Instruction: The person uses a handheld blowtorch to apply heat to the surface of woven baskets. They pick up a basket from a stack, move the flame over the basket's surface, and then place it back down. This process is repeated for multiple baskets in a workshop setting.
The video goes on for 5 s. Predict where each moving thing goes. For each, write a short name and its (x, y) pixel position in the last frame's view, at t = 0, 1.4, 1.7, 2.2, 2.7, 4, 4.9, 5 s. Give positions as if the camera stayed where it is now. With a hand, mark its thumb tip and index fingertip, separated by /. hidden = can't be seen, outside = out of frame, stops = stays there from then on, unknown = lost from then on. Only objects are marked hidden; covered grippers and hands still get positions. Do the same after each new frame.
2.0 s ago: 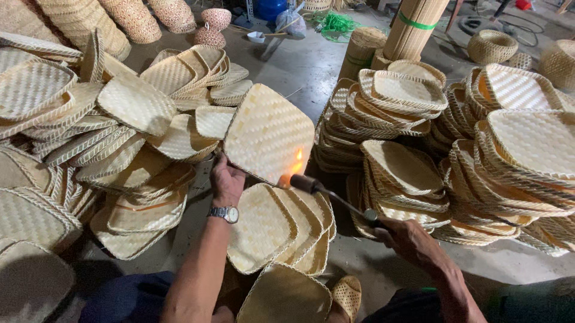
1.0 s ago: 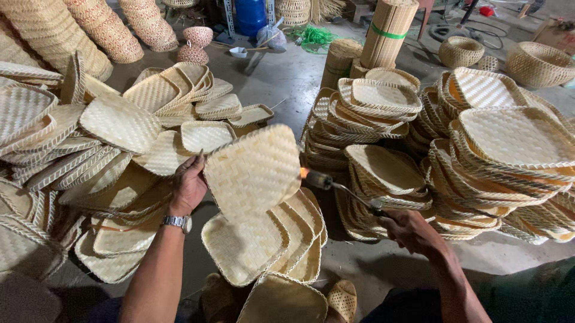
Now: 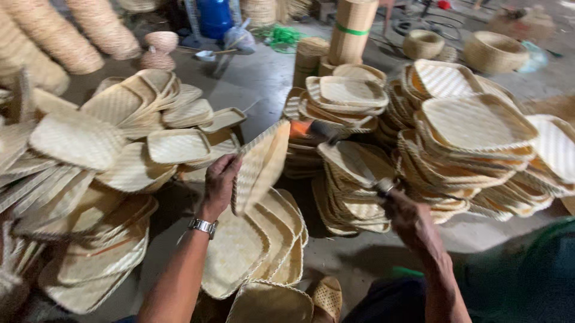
handheld gas blowtorch: (361, 166) (437, 159) (434, 160) (436, 157) (434, 160) (353, 173) (319, 196) (322, 187)
square woven bamboo tray: (262, 167) (361, 155) (368, 152) (377, 153) (375, 146) (355, 159) stops
square woven bamboo tray: (230, 251) (230, 251) (230, 251) (230, 251) (230, 251) (218, 201) (225, 164) (228, 162)
left hand: (239, 160)/(244, 161) (326, 151)/(313, 149) (333, 159)/(324, 159) (358, 185)/(343, 170) (362, 176)/(346, 155) (206, 237)/(204, 242) (221, 205)/(218, 208) (218, 203)/(213, 205)
right hand: (387, 202)/(381, 190) (443, 202)/(444, 204) (441, 202)/(443, 203) (443, 203)/(443, 203) (440, 203)/(443, 208) (378, 205)/(375, 198) (341, 213)/(342, 208) (342, 210)/(342, 206)

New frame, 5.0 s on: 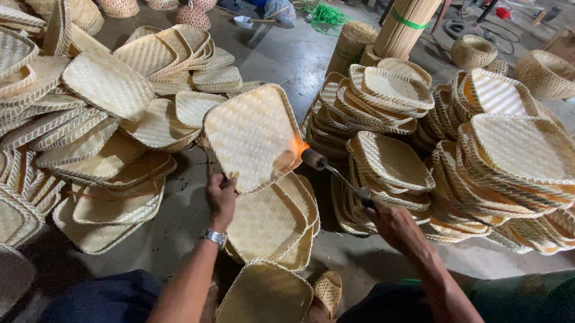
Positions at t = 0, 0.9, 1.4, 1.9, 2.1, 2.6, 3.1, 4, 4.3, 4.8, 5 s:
handheld gas blowtorch: (349, 184) (333, 184) (325, 169) (331, 168) (340, 144) (366, 118) (379, 120) (290, 177) (301, 171) (320, 160) (309, 150)
square woven bamboo tray: (253, 138) (242, 154) (254, 167) (249, 159) (258, 150) (295, 142) (313, 177) (216, 108) (210, 109) (223, 132) (250, 154)
left hand: (236, 178)/(231, 180) (206, 157)/(196, 152) (222, 163)/(212, 161) (214, 161)/(203, 162) (223, 160)/(220, 162) (256, 173)/(257, 166) (261, 154)/(249, 134) (180, 119)/(181, 115) (170, 119)/(172, 116) (181, 128)/(180, 119) (208, 137)/(205, 128)
right hand: (366, 212)/(366, 208) (356, 205)/(351, 205) (344, 192)/(336, 189) (353, 191)/(348, 189) (351, 182)/(355, 184) (352, 163)/(358, 165) (372, 172)/(377, 170) (323, 199)/(318, 198) (323, 195)/(319, 190) (340, 183)/(337, 180) (331, 183)/(329, 177)

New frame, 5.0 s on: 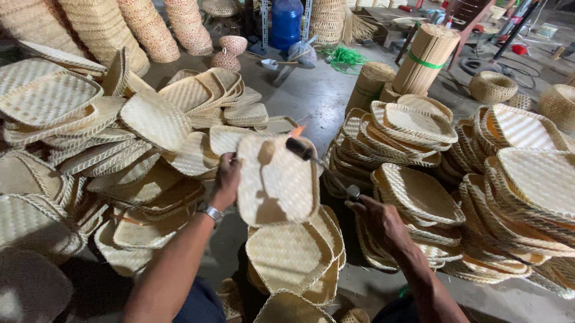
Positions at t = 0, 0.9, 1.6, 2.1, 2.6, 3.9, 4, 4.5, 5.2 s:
handheld gas blowtorch: (335, 177) (381, 158) (342, 188) (333, 182) (360, 185) (318, 203) (321, 206) (350, 200) (330, 202)
square woven bamboo tray: (278, 179) (301, 188) (272, 175) (272, 164) (270, 162) (273, 137) (268, 136) (261, 136) (279, 155)
left hand: (239, 161)/(236, 153) (281, 196)/(280, 193) (238, 165)/(246, 164) (237, 165)/(243, 162) (232, 162)/(237, 159) (234, 151)/(240, 148) (226, 150)/(233, 146) (212, 150)/(218, 144) (243, 157)/(249, 154)
right hand: (356, 209)/(354, 203) (374, 194)/(372, 192) (366, 211)/(369, 226) (358, 208)/(355, 210) (374, 203)/(381, 223) (347, 223)/(341, 223) (349, 228)/(344, 225) (378, 224)/(372, 222) (365, 226)/(355, 222)

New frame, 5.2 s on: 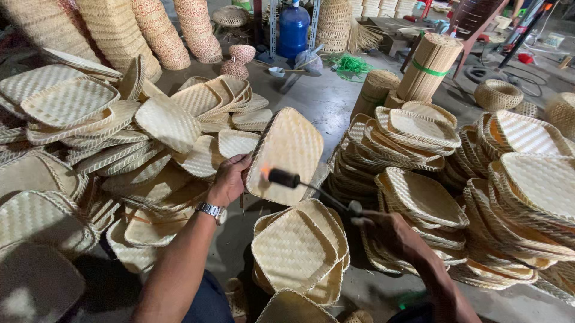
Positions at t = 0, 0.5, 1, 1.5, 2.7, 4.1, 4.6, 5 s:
handheld gas blowtorch: (332, 200) (484, 172) (488, 183) (444, 174) (352, 200) (372, 199) (374, 212) (365, 219)
square woven bamboo tray: (284, 156) (332, 167) (426, 194) stops
square woven bamboo tray: (294, 250) (294, 250) (294, 250) (287, 247) (301, 203) (295, 197) (288, 182) (283, 171)
left hand: (249, 157)/(255, 154) (327, 180)/(332, 177) (389, 241)/(383, 214) (261, 257)/(247, 248) (268, 203)/(266, 204) (255, 198)/(255, 199) (254, 192)/(250, 197) (250, 191)/(249, 196)
right hand: (366, 224)/(357, 220) (484, 213)/(475, 226) (494, 227)/(485, 240) (453, 213)/(449, 215) (375, 228)/(368, 224) (393, 227)/(386, 222) (396, 234)/(393, 234) (390, 245)/(385, 250)

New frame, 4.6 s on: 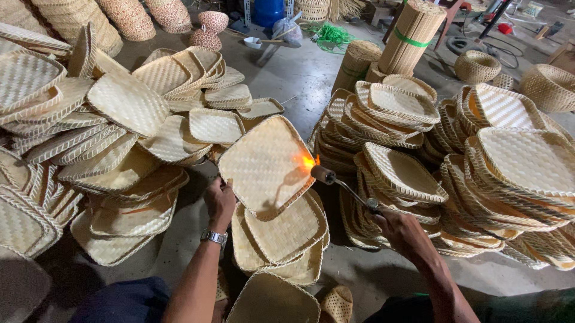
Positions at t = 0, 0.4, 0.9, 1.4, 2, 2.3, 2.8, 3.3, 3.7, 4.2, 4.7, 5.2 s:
handheld gas blowtorch: (355, 195) (346, 202) (350, 173) (376, 155) (395, 149) (376, 156) (334, 187) (331, 212) (335, 192) (335, 189) (318, 174) (324, 181)
square woven bamboo tray: (267, 167) (260, 156) (269, 162) (293, 167) (338, 198) (321, 220) (292, 181) (247, 142) (244, 142) (241, 160) (254, 181) (269, 189)
left hand: (231, 179)/(227, 184) (227, 178)/(227, 183) (235, 184)/(237, 189) (266, 202)/(264, 204) (282, 194)/(260, 173) (284, 172)/(285, 165) (247, 170)/(247, 173) (205, 148)/(208, 151) (200, 138)/(200, 143) (203, 144)/(199, 148) (225, 157)/(221, 161) (245, 170)/(245, 159)
right hand: (376, 217)/(374, 216) (371, 227)/(366, 232) (371, 199)/(364, 195) (369, 194)/(378, 202) (382, 197)/(392, 195) (374, 205)/(383, 204) (359, 218)/(351, 211) (360, 234)/(354, 229) (361, 226)/(352, 220) (360, 214)/(354, 217) (341, 202)/(336, 197) (342, 203)/(339, 202)

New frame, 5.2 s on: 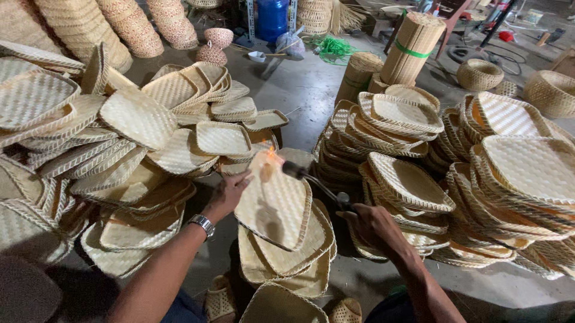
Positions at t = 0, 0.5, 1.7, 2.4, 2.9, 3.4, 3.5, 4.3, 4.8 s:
handheld gas blowtorch: (328, 191) (358, 180) (347, 190) (334, 185) (304, 198) (332, 156) (340, 141) (324, 193) (340, 177)
square woven bamboo tray: (273, 200) (285, 231) (254, 181) (257, 174) (258, 160) (246, 157) (246, 156) (223, 132) (233, 142)
left hand: (249, 181)/(249, 170) (266, 232)/(264, 227) (224, 167)/(224, 181) (218, 165)/(230, 164) (217, 157)/(224, 159) (199, 154)/(205, 149) (196, 152)/(203, 148) (175, 147)/(185, 137) (188, 149)/(199, 144)
right hand: (347, 213)/(344, 212) (378, 210)/(375, 213) (369, 214)/(366, 221) (358, 220)/(349, 212) (337, 229)/(332, 220) (371, 185)/(360, 185) (376, 172)/(370, 177) (355, 221)/(347, 224) (360, 204)/(352, 200)

